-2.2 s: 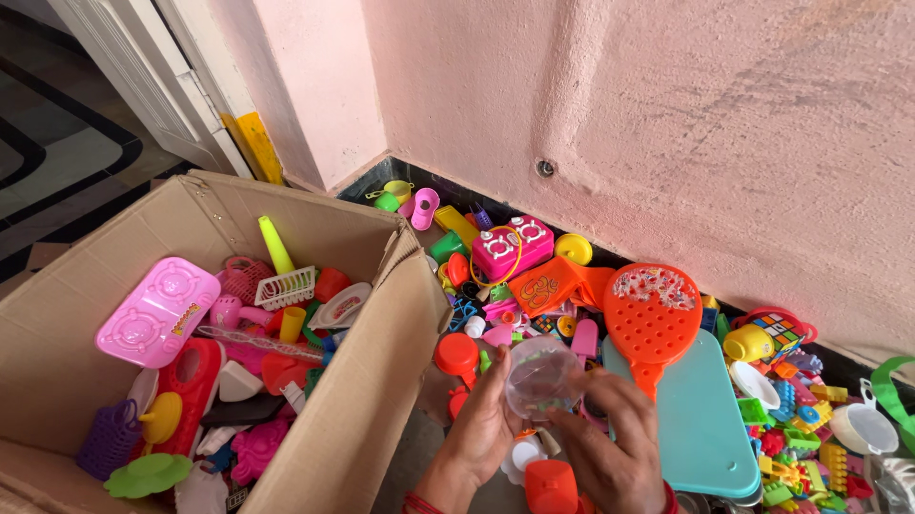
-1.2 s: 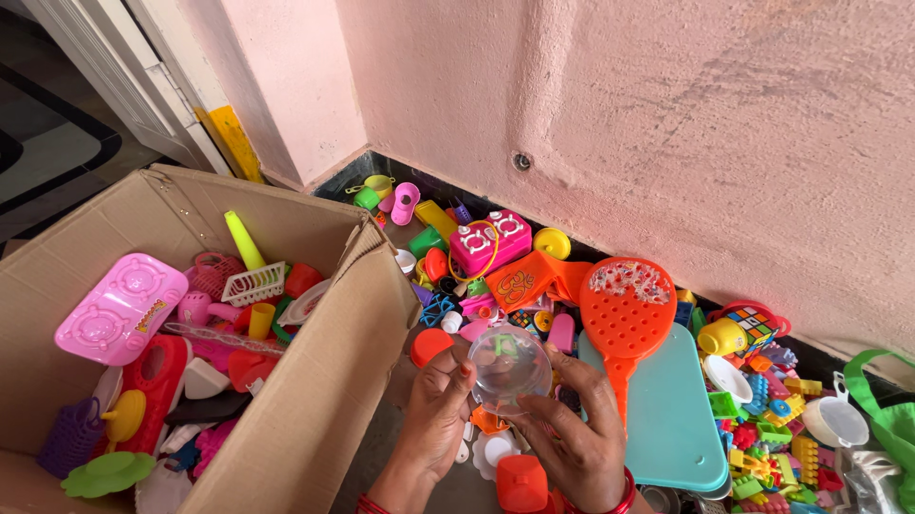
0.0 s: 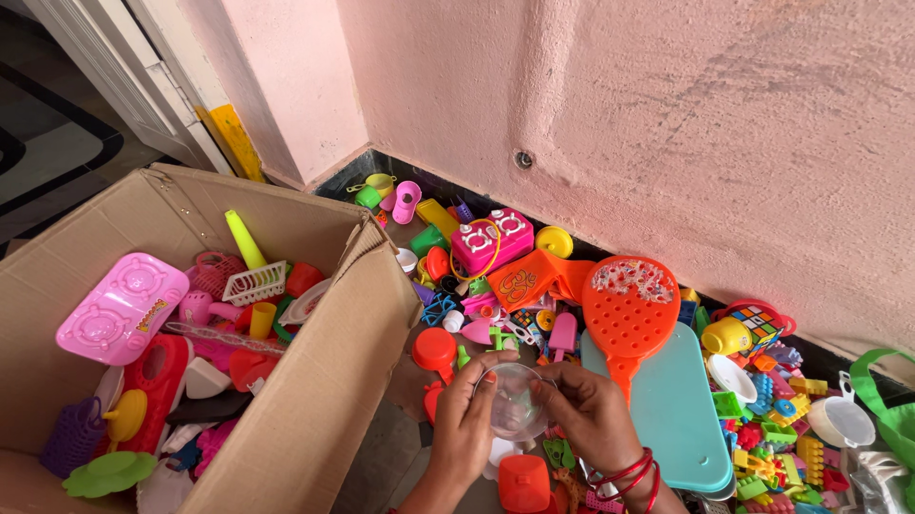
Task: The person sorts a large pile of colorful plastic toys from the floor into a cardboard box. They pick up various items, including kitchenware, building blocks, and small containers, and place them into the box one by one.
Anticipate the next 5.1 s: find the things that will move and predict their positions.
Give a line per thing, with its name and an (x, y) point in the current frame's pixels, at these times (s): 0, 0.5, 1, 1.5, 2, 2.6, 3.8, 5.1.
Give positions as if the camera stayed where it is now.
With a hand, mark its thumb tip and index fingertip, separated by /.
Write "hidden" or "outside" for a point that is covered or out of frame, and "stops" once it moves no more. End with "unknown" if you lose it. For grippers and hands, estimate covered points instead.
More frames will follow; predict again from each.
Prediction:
clear plastic cup: (515, 401) (495, 383) (373, 248) (211, 299) stops
small yellow toy piece: hidden hidden hidden hidden hidden hidden (524, 386) (496, 416)
pink toy popsicle: (563, 333) (563, 333) (563, 333) (563, 333) (536, 356) (503, 385) (567, 450) hidden
left hand: (494, 376)/(514, 358) (473, 361)/(488, 344) (384, 332)/(407, 318) (433, 341)/(441, 334) (453, 351)/(462, 345) (468, 358)/(470, 352) (516, 381)/(512, 370) (510, 375)/(515, 377)
right hand: (539, 388)/(532, 381) (528, 399)/(529, 360) (446, 297)/(435, 275) (512, 349)/(534, 315) (517, 347)/(535, 284) (526, 397)/(518, 359) (554, 383)/(526, 378) (545, 398)/(539, 377)

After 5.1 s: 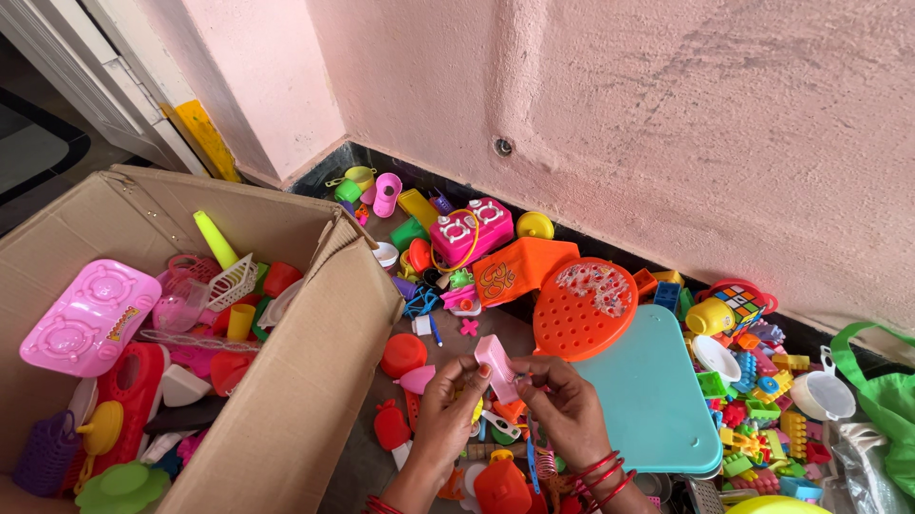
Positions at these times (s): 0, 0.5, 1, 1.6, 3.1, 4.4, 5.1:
small light pink tray: (495, 368) (517, 370) (507, 363) (473, 342) (214, 383) stops
small yellow toy piece: (476, 410) (471, 397) (468, 390) (438, 374) (161, 410) stops
pink toy popsicle: hidden hidden hidden (551, 426) (521, 371) (487, 345) (213, 352)
left hand: (488, 368)/(494, 370) (507, 391)/(506, 363) (497, 382)/(497, 360) (469, 358)/(459, 343) (519, 401)/(509, 353) (482, 363)/(464, 326) (362, 321)/(365, 299)
right hand: (525, 389)/(518, 368) (551, 363)/(542, 360) (524, 381)/(530, 360) (550, 357)/(541, 350) (525, 391)/(523, 347) (516, 382)/(509, 378) (437, 298)/(437, 292)

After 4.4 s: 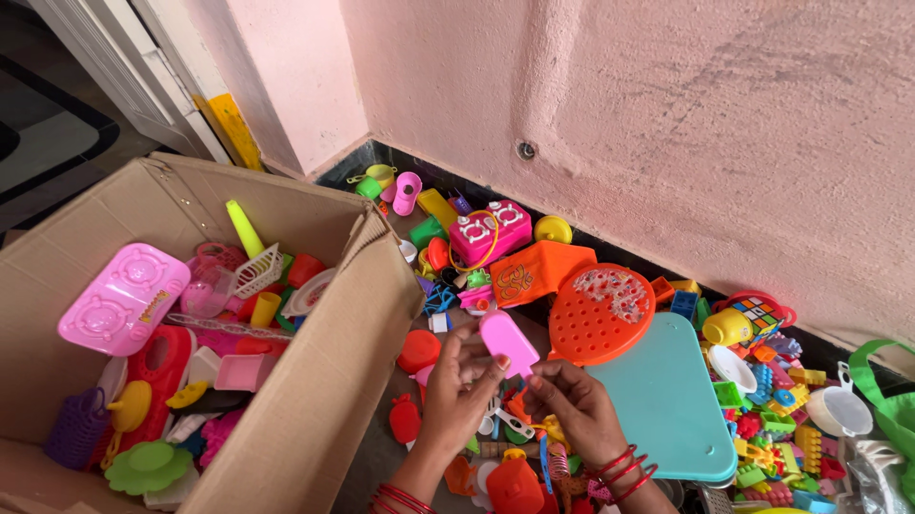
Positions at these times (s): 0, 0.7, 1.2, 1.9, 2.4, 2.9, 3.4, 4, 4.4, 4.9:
pink toy popsicle: (509, 344) (244, 336) stops
small pink cup: (425, 376) (425, 376) (425, 376) (443, 374) (507, 381) (512, 368) (502, 384) (505, 392) (508, 401) (509, 365)
green toy rolling pin: hidden (459, 388) (459, 388) (505, 406) (546, 422) (589, 411) (573, 372) (519, 401) (531, 404) (537, 375)
left hand: (507, 361)/(489, 324) (390, 315)/(392, 294) (425, 321)/(428, 306) (430, 325)/(431, 312) (503, 381)/(494, 339) (493, 363)/(496, 356) (469, 360)/(499, 368) (481, 354)/(508, 386) (484, 364)/(507, 387) (476, 348)/(496, 355)
right hand: (538, 382)/(530, 379) (460, 296)/(459, 290) (501, 364)/(500, 354) (461, 406)/(442, 378) (525, 399)/(518, 363) (572, 395)/(570, 351) (573, 396)/(600, 356) (517, 421)/(511, 385) (527, 423)/(518, 389) (534, 376)/(538, 366)

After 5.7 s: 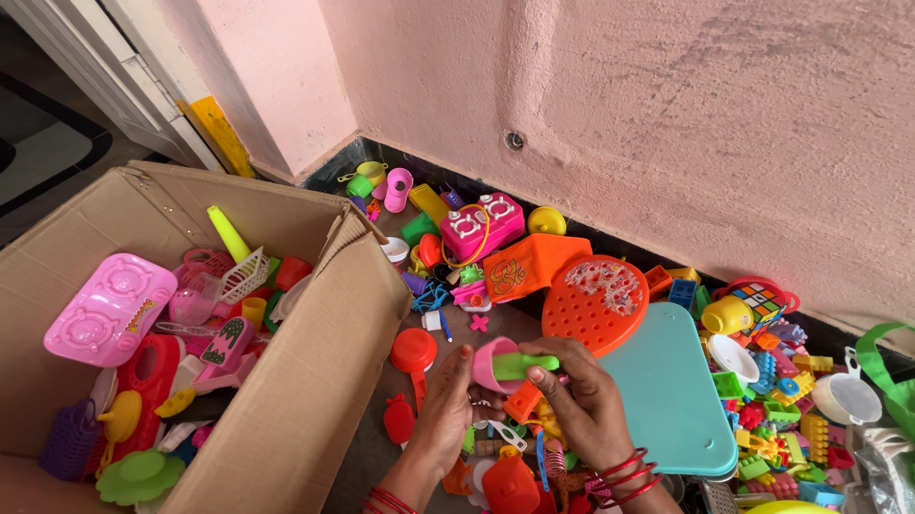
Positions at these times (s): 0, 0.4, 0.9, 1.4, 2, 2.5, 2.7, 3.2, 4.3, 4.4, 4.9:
small pink cup: (496, 366) (486, 377) (476, 393) (474, 390) (474, 382) (450, 347) (397, 299) (106, 420) stops
green toy rolling pin: (522, 366) (509, 381) (493, 390) (493, 393) (498, 384) (548, 332) (546, 334) (523, 345) (221, 324) stops
orange toy racket: (595, 306) (595, 306) (595, 306) (595, 306) (595, 306) (595, 306) (595, 306) (595, 306) (595, 306) (595, 306) (621, 290)
left hand: (462, 350)/(492, 363) (483, 363)/(499, 367) (454, 359)/(487, 367) (460, 360)/(477, 366) (464, 350)/(478, 364) (429, 342)/(450, 340) (398, 336)/(370, 305) (495, 363)/(484, 319) (482, 363)/(479, 344) (480, 364)/(477, 345) (483, 375)/(477, 354)
right hand: (535, 371)/(527, 349) (515, 394)/(508, 367) (499, 415)/(494, 381) (500, 419)/(491, 384) (509, 407)/(502, 373) (593, 337)/(572, 321) (586, 335)/(566, 320) (560, 349)/(538, 331) (516, 436)/(504, 394) (527, 423)/(517, 395) (614, 404)/(613, 381)

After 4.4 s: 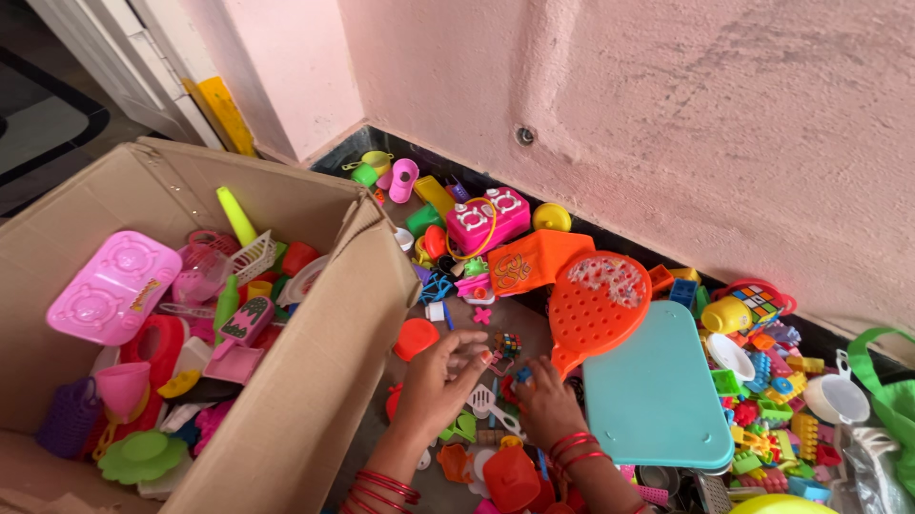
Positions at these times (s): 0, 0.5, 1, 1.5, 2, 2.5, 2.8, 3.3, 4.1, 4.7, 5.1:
orange toy racket: (599, 303) (629, 288) (582, 281) stops
teal plastic tray: (656, 385) (656, 385) (656, 385) (656, 385) (661, 383) (567, 309) (458, 268) (299, 191) (210, 332) stops
bright pink toy pot: hidden hidden hidden hidden hidden (635, 412) (635, 412) (635, 412) (635, 412) (635, 412) (619, 387)
left hand: (486, 357)/(483, 338) (488, 368)/(482, 346) (477, 374)/(467, 346) (481, 386)/(473, 351) (489, 384)/(479, 349) (509, 360)/(516, 351) (433, 318)/(437, 304) (475, 359)/(445, 302) (484, 391)/(477, 346) (485, 399)/(480, 361) (486, 399)/(481, 360)
right hand: (526, 416)/(517, 389) (612, 400)/(611, 378) outside/(466, 442) (549, 391)/(538, 340) (675, 383)/(731, 377) (539, 390)/(542, 351) (519, 353)/(565, 319) (446, 228)/(441, 215) (675, 384)/(733, 350) (642, 363)/(689, 321) (563, 448)/(558, 377)

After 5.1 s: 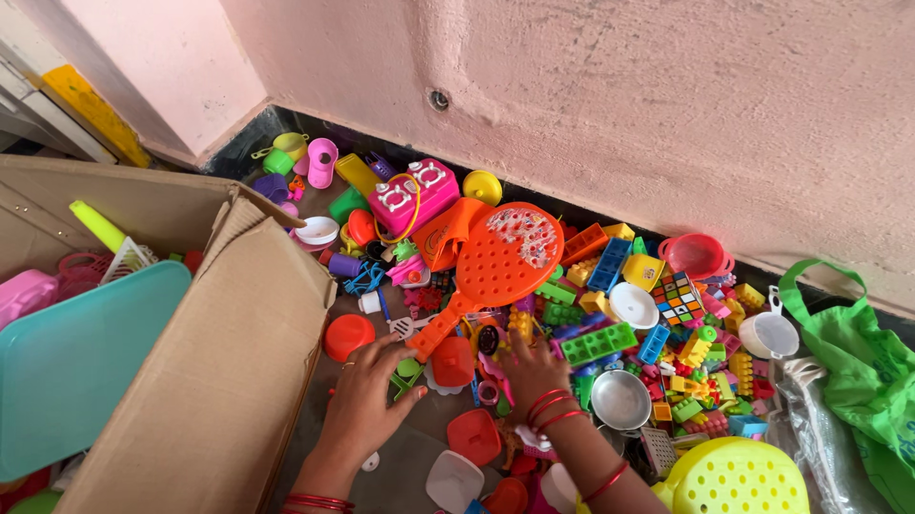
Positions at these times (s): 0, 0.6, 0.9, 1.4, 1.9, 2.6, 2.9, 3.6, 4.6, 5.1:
bright pink toy pot: (539, 369) (519, 336) (480, 376) (446, 354) (438, 347) (285, 252) outside stops
small yellow-green toy dish: hidden hidden hidden hidden hidden hidden hidden hidden (368, 292) (473, 317)
left hand: (420, 391)/(412, 351) (460, 403)/(435, 330) (487, 418)/(465, 335) (464, 394)/(425, 320) (451, 382)/(404, 316) (282, 322)/(284, 280) (226, 320)/(284, 279) (231, 328)/(291, 313) (311, 331)/(314, 320) (364, 330)/(368, 307)
right hand: (511, 424)/(502, 352) (538, 303)/(523, 301) (518, 340)/(485, 342) (490, 346)/(473, 343) (481, 344)/(469, 321) (508, 334)/(485, 327) (415, 405)/(423, 367) (408, 347)/(419, 313) (381, 320)/(383, 302) (489, 353)/(478, 336)

